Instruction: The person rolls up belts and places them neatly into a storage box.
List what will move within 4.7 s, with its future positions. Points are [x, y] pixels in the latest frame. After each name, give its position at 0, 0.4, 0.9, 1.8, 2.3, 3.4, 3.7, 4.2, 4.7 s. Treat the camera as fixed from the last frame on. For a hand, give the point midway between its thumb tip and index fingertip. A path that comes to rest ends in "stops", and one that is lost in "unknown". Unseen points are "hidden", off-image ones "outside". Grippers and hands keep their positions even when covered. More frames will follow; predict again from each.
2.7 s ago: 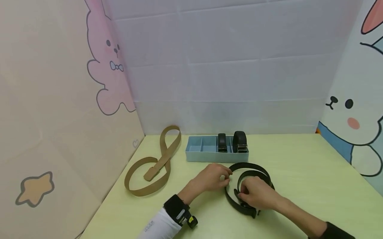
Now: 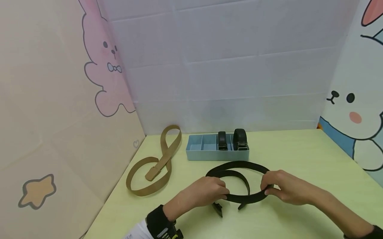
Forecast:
black leather belt: [238, 177] [240, 179] [245, 179] [243, 183] [240, 188] [239, 191] [237, 187] [231, 190] [229, 192]
left hand: [225, 197] [230, 208] [247, 200] [234, 197] [231, 201] [234, 207] [231, 198] [226, 191] [222, 193]
right hand: [263, 194] [268, 209] [261, 214] [271, 199] [278, 192] [242, 176] [239, 175] [224, 237] [253, 214]

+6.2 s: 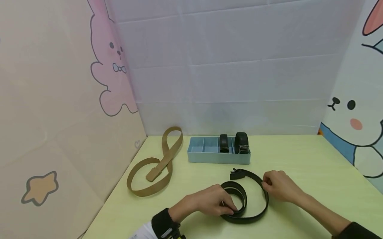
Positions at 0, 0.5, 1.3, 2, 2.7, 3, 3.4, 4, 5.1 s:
black leather belt: [244, 197] [244, 192] [242, 198] [241, 203] [243, 199] [244, 195] [238, 189] [238, 189] [235, 190]
left hand: [234, 213] [235, 213] [233, 216] [234, 223] [235, 220] [238, 217] [242, 212] [243, 213] [222, 201]
right hand: [262, 186] [239, 223] [256, 214] [256, 209] [265, 197] [256, 190] [241, 182] [250, 190] [253, 188]

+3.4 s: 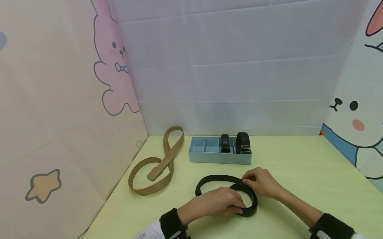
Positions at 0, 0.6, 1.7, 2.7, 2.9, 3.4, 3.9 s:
black leather belt: [239, 189] [239, 189] [236, 190] [237, 192] [237, 191] [236, 193] [232, 200]
left hand: [243, 212] [244, 213] [223, 200] [225, 216] [227, 211] [228, 216] [263, 237]
right hand: [242, 182] [251, 190] [254, 188] [254, 187] [254, 188] [253, 187] [242, 186]

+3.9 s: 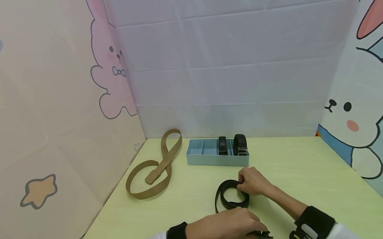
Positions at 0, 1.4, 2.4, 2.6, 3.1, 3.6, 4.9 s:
black leather belt: [230, 202] [231, 198] [230, 198] [230, 198] [229, 198] [229, 197] [234, 183]
left hand: [261, 238] [237, 204] [230, 206] [230, 207] [233, 212] [224, 206] [223, 175]
right hand: [240, 187] [232, 217] [245, 203] [243, 201] [242, 199] [239, 202] [237, 192]

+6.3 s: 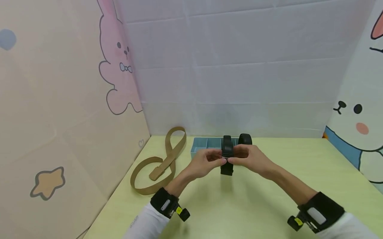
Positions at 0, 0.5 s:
black leather belt: [227, 155] [217, 133]
left hand: [225, 158] [214, 137]
right hand: [228, 156] [216, 137]

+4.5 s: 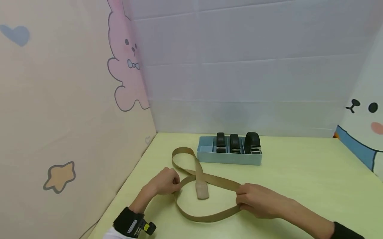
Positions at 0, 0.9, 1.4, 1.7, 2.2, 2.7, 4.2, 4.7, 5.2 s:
tan canvas belt: [200, 181] [251, 185] [251, 184] [252, 185] [250, 186] [250, 186] [256, 190] [253, 187] [262, 206]
left hand: [179, 188] [223, 180] [238, 175] [237, 175] [240, 182] [243, 179] [220, 183] [215, 183] [199, 182]
right hand: [239, 209] [277, 201] [260, 196] [261, 196] [263, 196] [259, 184] unknown

